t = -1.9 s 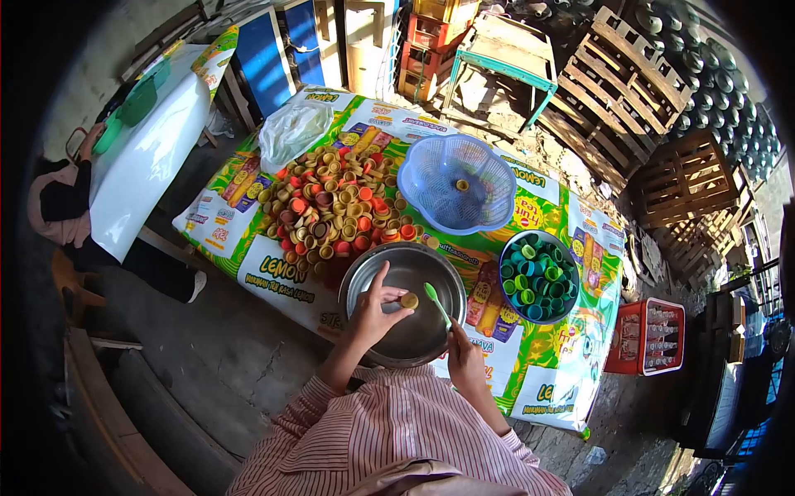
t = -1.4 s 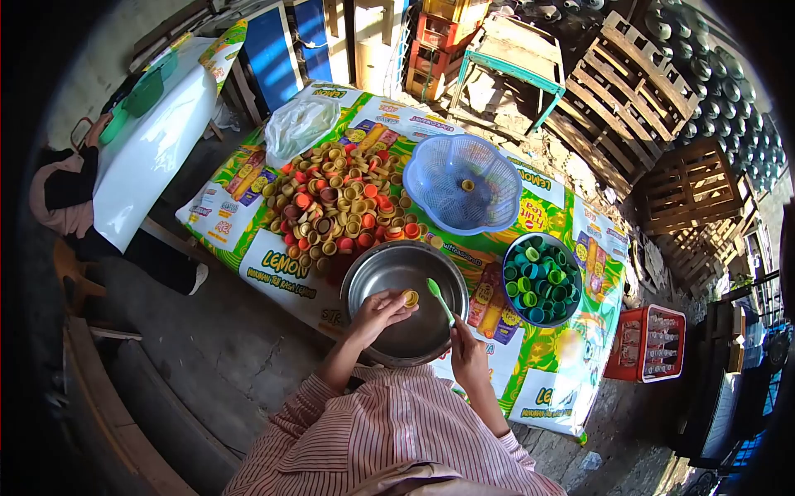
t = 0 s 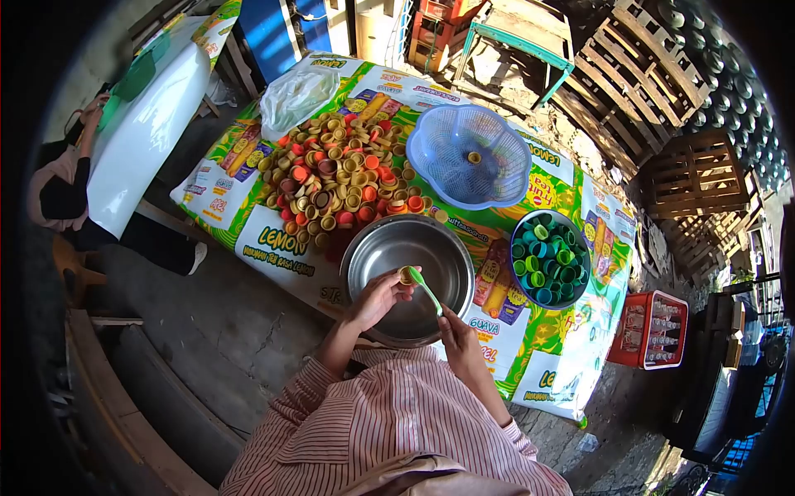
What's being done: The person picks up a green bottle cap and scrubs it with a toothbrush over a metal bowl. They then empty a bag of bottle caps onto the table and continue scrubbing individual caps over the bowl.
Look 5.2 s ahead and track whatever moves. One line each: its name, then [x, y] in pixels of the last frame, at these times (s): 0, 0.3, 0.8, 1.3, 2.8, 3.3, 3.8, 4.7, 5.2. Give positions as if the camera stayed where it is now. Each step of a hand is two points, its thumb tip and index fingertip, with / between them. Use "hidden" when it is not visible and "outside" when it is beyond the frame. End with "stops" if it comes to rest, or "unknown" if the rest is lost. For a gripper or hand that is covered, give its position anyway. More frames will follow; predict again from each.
green and white toothbrush: [430, 294] [433, 294] [420, 298] [420, 306] [480, 281] [484, 278] [478, 285] [471, 298] [465, 299]
gold bottle cap: [406, 275] [402, 274] [400, 284] [406, 283] [456, 154] stops
gold bottle cap: hidden hidden hidden hidden hidden hidden [378, 228] [402, 267] [399, 263]
left hand: [395, 272]/[417, 272] [394, 273]/[408, 274] [394, 268]/[405, 288] [398, 269]/[402, 295] [393, 196]/[385, 188] [400, 204]/[399, 198] [377, 239]/[378, 222] [403, 277]/[405, 265] [401, 272]/[400, 243]
right hand: [442, 320]/[440, 303] [444, 323]/[444, 305] [437, 328]/[435, 305] [438, 334]/[436, 310] [477, 305]/[484, 291] [478, 304]/[486, 291] [468, 312]/[476, 300] [460, 320]/[468, 309] [456, 323]/[460, 311]

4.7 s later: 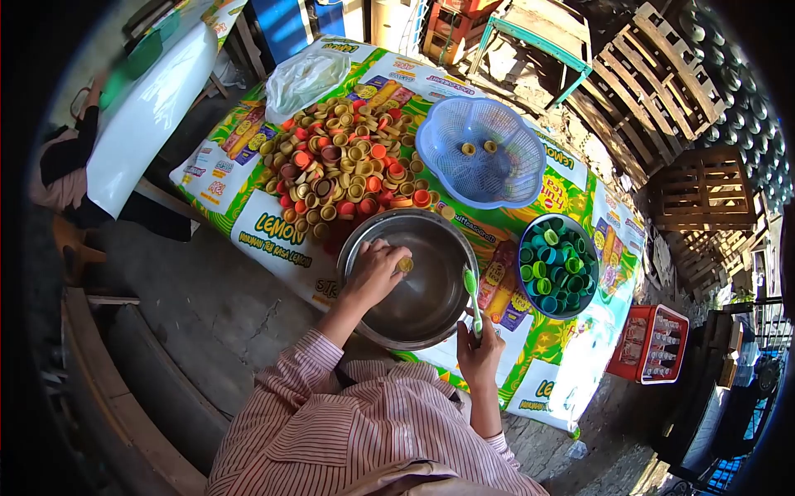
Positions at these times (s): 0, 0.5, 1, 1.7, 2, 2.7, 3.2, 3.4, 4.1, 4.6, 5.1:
green and white toothbrush: [475, 303] [468, 304] [458, 281] [478, 279] [463, 279] [427, 287] [433, 285] [429, 289] [435, 286] [440, 286] [430, 287]
gold bottle cap: [404, 264] [400, 260] [385, 231] [405, 269] [412, 269] [405, 267] [404, 268] [406, 272] [406, 276] [405, 279] [409, 271]
left hand: [403, 275]/[406, 263] [402, 270]/[402, 240] [390, 244]/[390, 225] [409, 278]/[411, 259] [415, 278]/[418, 258] [391, 262]/[410, 259] [391, 255]/[408, 274] [390, 252]/[410, 278] [395, 253]/[402, 290] [399, 258]/[404, 295] [398, 256]/[413, 284]
right hand: [461, 325]/[470, 314] [456, 328]/[462, 316] [459, 320]/[465, 306] [465, 323]/[480, 296] [462, 322]/[470, 293] [435, 333]/[442, 298] [440, 332]/[446, 299] [442, 331]/[444, 299] [447, 332]/[443, 303] [454, 331]/[450, 299] [447, 332]/[446, 299]

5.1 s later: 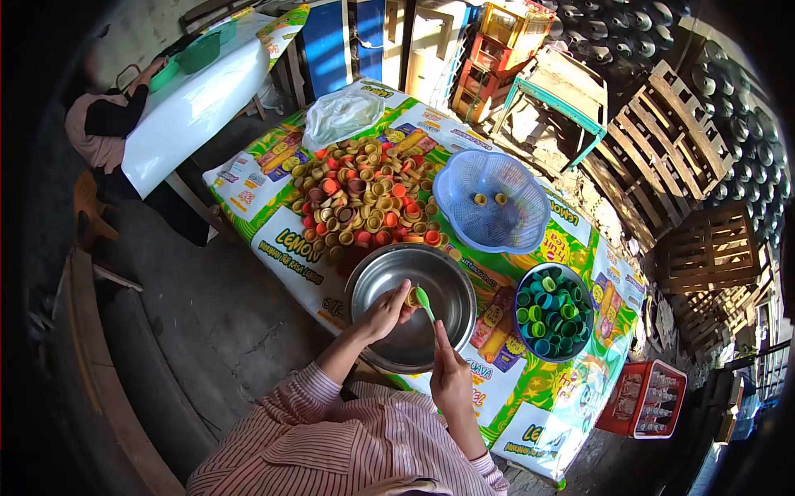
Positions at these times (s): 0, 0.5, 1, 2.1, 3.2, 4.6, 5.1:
green and white toothbrush: [430, 311] [428, 328] [441, 325] [422, 323] [446, 330] stops
gold bottle cap: [412, 296] [415, 299] [410, 301] [415, 304] [492, 237] stops
left hand: [404, 280]/[415, 309] [420, 313]/[420, 290] [408, 310]/[387, 251] [410, 318]/[382, 251] [449, 240]/[444, 233] [405, 311]/[413, 292] [405, 310]/[418, 287]
right hand: [440, 356]/[442, 323] [432, 362]/[432, 335] [439, 361]/[445, 333] [434, 364]/[435, 333] [446, 367]/[457, 338] stops

